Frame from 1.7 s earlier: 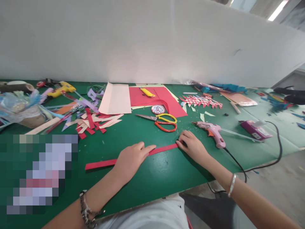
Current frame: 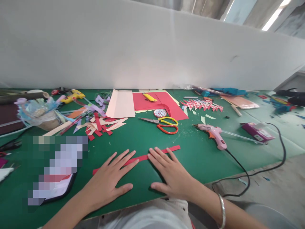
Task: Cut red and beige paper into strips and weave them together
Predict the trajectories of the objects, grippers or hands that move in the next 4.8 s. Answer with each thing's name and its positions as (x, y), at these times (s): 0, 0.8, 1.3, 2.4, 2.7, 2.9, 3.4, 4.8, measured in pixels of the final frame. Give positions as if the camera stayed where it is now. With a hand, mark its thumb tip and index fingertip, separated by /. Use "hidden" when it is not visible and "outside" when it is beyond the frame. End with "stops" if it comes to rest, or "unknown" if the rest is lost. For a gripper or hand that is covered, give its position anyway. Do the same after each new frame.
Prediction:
long folded red paper strip: (140, 159) (141, 158) (147, 156) hidden hidden hidden hidden (126, 70)
left hand: (131, 189)/(139, 162) (134, 178)/(139, 160) (149, 158)/(145, 155) (148, 106)/(147, 111) (151, 103)/(149, 108) (154, 103)/(153, 107) (141, 92)/(142, 90) (132, 79)/(129, 94)
right hand: (152, 186)/(148, 156) (173, 166)/(167, 151) (159, 151)/(159, 153) unknown

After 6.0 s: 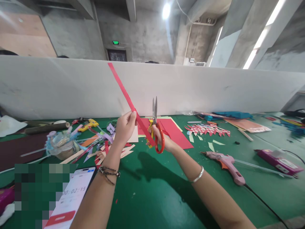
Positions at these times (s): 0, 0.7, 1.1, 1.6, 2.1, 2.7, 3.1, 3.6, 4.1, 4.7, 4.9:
long folded red paper strip: (132, 108) (124, 101) (122, 100) (119, 99) (121, 102) (123, 106) (123, 108) (127, 106) (119, 104) (149, 112) (152, 120)
scissors with red and yellow handles: (155, 126) (143, 133) (143, 134) (143, 135) (144, 134) (144, 134) (143, 134) (145, 133) (148, 145) (151, 155) (152, 155)
left hand: (135, 112)/(135, 124) (129, 111)/(126, 124) (127, 112)/(124, 124) (123, 112)/(122, 124) (125, 112)/(124, 124) (125, 111)/(123, 123) (125, 111)/(122, 123) (130, 113)/(127, 124) (123, 109)/(126, 120) (148, 123)/(149, 128) (150, 124)/(150, 132)
right hand: (152, 126)/(151, 137) (139, 138)/(147, 147) (139, 140)/(147, 145) (137, 141)/(146, 144) (138, 140)/(147, 145) (137, 140)/(147, 145) (138, 140)/(147, 146) (139, 136)/(146, 146) unknown

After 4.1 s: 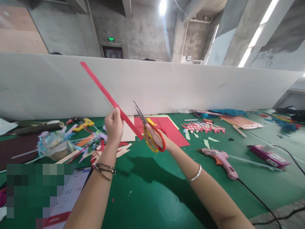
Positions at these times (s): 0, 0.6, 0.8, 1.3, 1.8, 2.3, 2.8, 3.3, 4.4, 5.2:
long folded red paper strip: (113, 103) (144, 110) (148, 119) (152, 123) (151, 128) (152, 130) (150, 134) (148, 129) (154, 126) (149, 135)
scissors with red and yellow handles: (144, 144) (147, 154) stops
left hand: (118, 108)/(121, 119) (144, 122)/(145, 127) (146, 123)/(145, 131) (153, 125)/(151, 133) (148, 130)/(145, 137) (149, 132)/(142, 138) (149, 132)/(142, 138) (134, 131)/(128, 136) (134, 128)/(130, 132) (153, 131)/(148, 138)

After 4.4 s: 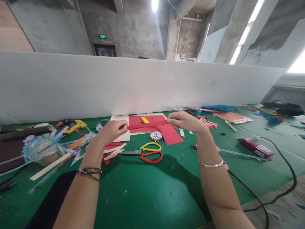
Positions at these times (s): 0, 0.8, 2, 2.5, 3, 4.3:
long folded red paper strip: (147, 125) (142, 134) (138, 128) (138, 136) (141, 154) (142, 164)
left hand: (126, 128)/(122, 132) (145, 130)/(141, 137) (137, 129)/(134, 137) (142, 133)/(138, 141) (150, 135)/(140, 144) (149, 131)/(147, 138)
right hand: (167, 121)/(175, 127) (154, 129)/(155, 134) (173, 116)/(169, 118) (154, 114)/(154, 120) (150, 113)/(156, 124) (147, 115)/(149, 124)

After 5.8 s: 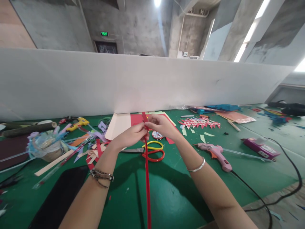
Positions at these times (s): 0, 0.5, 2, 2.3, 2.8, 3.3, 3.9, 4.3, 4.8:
long folded red paper strip: (147, 167) (148, 158) (144, 170) (145, 170) (145, 171) (146, 169) (148, 168) (149, 161) (150, 163)
left hand: (148, 130)/(149, 133) (147, 128)/(151, 124) (144, 118)/(147, 126) (143, 118)/(144, 126) (145, 117)/(145, 125) (143, 117)/(143, 125) (144, 117)/(143, 125) stops
right hand: (145, 123)/(149, 126) (146, 123)/(149, 127) (143, 118)/(147, 128) (143, 119)/(147, 127) (146, 117)/(149, 126) (145, 119)/(148, 126) (144, 119)/(150, 126) (147, 116)/(149, 125) (146, 119)/(150, 126)

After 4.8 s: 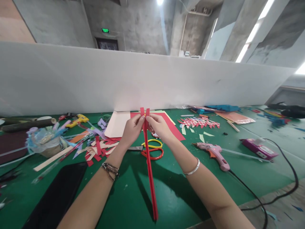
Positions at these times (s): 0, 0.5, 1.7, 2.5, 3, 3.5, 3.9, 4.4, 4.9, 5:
long folded red paper strip: (149, 160) (149, 157) (144, 158) (143, 155) (143, 144) (142, 148) (142, 142) (140, 144) (144, 141) (143, 139)

